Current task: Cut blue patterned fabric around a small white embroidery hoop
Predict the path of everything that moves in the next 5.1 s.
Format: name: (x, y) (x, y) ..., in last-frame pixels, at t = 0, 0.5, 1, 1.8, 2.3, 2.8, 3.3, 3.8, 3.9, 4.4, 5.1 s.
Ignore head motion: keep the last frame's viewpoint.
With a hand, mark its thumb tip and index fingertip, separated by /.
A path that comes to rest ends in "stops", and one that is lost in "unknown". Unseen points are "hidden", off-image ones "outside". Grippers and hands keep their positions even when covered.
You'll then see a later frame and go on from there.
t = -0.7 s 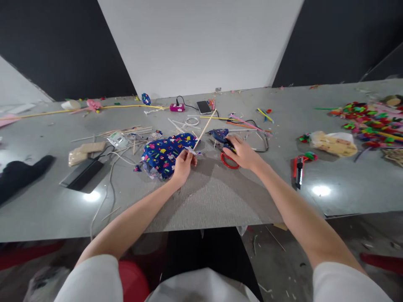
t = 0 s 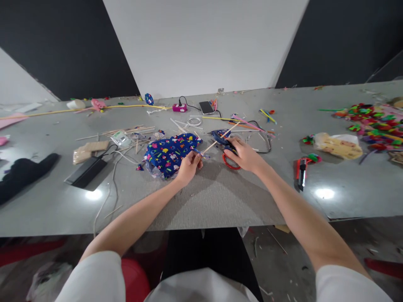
wooden stick with blue fabric circle: (201, 154) (201, 154) (202, 154) (203, 155) (205, 155) (202, 153) (200, 152) (203, 154) (203, 155) (206, 160) (211, 162)
dark blue cutting pliers: (229, 145) (226, 142) (226, 142) (228, 144) (229, 145) (232, 142) (241, 134) (248, 140) (250, 142) (245, 144) (245, 144)
left hand: (202, 153)/(200, 160) (201, 152)/(200, 161) (200, 152)/(200, 161) (203, 155)/(202, 162) (204, 157)/(203, 165) (201, 153)/(202, 161) (200, 152)/(201, 159) (204, 158)/(202, 159) (204, 158)/(203, 160) (206, 163)/(203, 165) (211, 164)/(210, 161)
right hand: (225, 151)/(222, 140) (225, 149)/(224, 143) (225, 147)/(224, 147) (228, 145)/(227, 151) (232, 142)/(233, 153) (237, 139)/(239, 152) (246, 133)/(247, 146) (254, 136)/(261, 139) (254, 135)/(261, 134) (217, 160)/(215, 161) (209, 165)/(213, 169)

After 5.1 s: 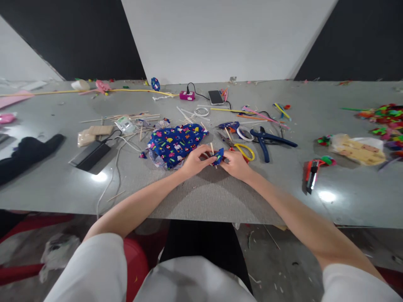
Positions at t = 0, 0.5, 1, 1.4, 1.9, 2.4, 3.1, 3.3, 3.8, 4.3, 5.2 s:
wooden stick with blue fabric circle: (217, 156) (211, 152) (206, 147) (203, 145) (197, 147) stops
thin white tape roll: (245, 134) (245, 134) (244, 132) (235, 130) (215, 145) stops
left hand: (217, 158)/(216, 154) (212, 151)/(207, 154) (209, 145)/(207, 151) (205, 142)/(204, 152) (210, 148)/(204, 149) stops
right hand: (215, 159)/(218, 163) (225, 152)/(223, 153) (244, 139)/(244, 139) (241, 135)/(240, 139) (223, 146)/(224, 149) (217, 159)/(215, 156) (221, 156)/(217, 153) (221, 155)/(216, 154) stops

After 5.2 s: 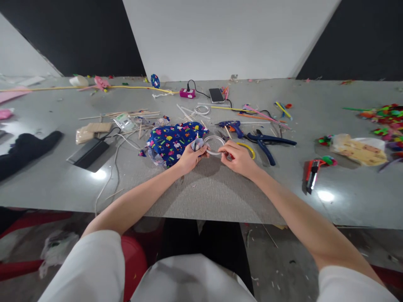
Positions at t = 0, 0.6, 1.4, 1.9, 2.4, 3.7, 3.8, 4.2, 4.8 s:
wooden stick with blue fabric circle: (197, 143) (197, 142) (195, 141) (197, 141) (197, 141) (206, 151) stops
thin white tape roll: (214, 144) (214, 145) (213, 146) (213, 150) (212, 151) (217, 152) stops
left hand: (210, 146)/(206, 148) (209, 146)/(205, 147) (207, 144)/(203, 146) (208, 144)/(203, 149) (208, 142)/(205, 148) (213, 151)/(212, 155) (214, 152)/(212, 155) stops
right hand: (223, 154)/(219, 155) (222, 155)/(218, 155) (220, 156)/(218, 153) (221, 156)/(217, 153) (217, 160)/(218, 159) (219, 150)/(221, 143) (219, 150)/(221, 143) (219, 151)/(221, 144) (217, 152)/(217, 151)

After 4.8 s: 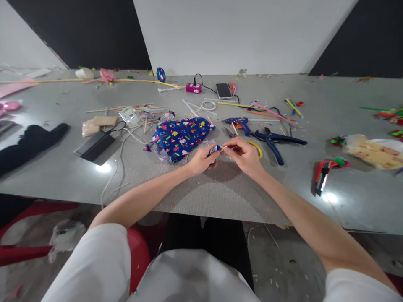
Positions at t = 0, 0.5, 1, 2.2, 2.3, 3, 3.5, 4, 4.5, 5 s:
wooden stick with blue fabric circle: (215, 150) (212, 150) (210, 149) (212, 145) (212, 145) (210, 144) (203, 140) (207, 147) (214, 149) (213, 149)
thin white tape roll: (222, 149) (228, 147) (232, 145) (231, 144) (231, 144) (226, 149) (225, 150) (224, 148) (224, 144) (225, 142)
left hand: (222, 152)/(220, 156) (217, 144)/(215, 151) (213, 141)/(213, 147) (211, 141)/(213, 141) (210, 141)/(214, 142) (214, 142)/(216, 144) (188, 129)/(206, 136) (213, 144)/(212, 139) (221, 148)/(218, 147) (222, 151)/(220, 145)
right hand: (225, 149)/(224, 148) (231, 142)/(231, 144) (242, 135)/(241, 139) (239, 139)/(240, 140) (239, 140)/(240, 142) (228, 152)/(226, 150) (223, 153)/(220, 149) (223, 153)/(221, 152) (227, 147)/(227, 146) (228, 146)/(228, 145)

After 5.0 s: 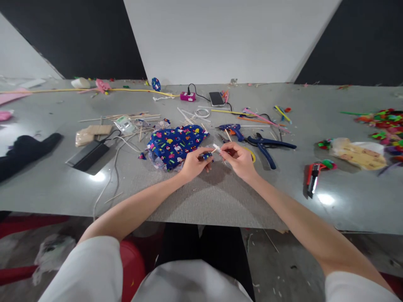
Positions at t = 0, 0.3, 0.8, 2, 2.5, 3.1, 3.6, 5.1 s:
wooden stick with blue fabric circle: (207, 155) (208, 156) (207, 157) (211, 160) (211, 160) (211, 161) (216, 167) (211, 159)
left hand: (216, 157)/(213, 151) (217, 158)/(210, 153) (216, 156)/(209, 154) (217, 159)/(219, 152) (217, 159)/(218, 153) (217, 160)/(219, 153) (218, 166)/(225, 161) (211, 160)/(219, 151)
right hand: (221, 153)/(221, 151) (220, 154)/(221, 147) (220, 153)/(224, 145) (221, 153)/(223, 146) (220, 153)/(223, 146) (220, 152)/(223, 146) (221, 152)/(221, 149) (219, 154)/(216, 158)

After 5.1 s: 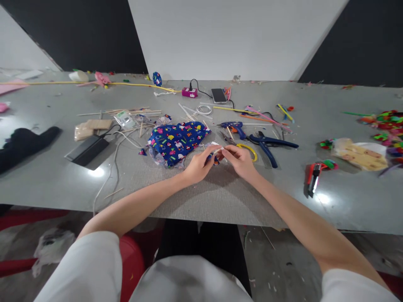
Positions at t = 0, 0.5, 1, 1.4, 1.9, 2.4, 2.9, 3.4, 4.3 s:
left hand: (213, 158)/(221, 148) (215, 156)/(221, 149) (215, 156)/(219, 149) (215, 155)/(215, 155) (215, 155)/(216, 156) (215, 155)/(216, 156) (215, 155)/(217, 157) (216, 156)/(215, 155) (216, 154)/(215, 158)

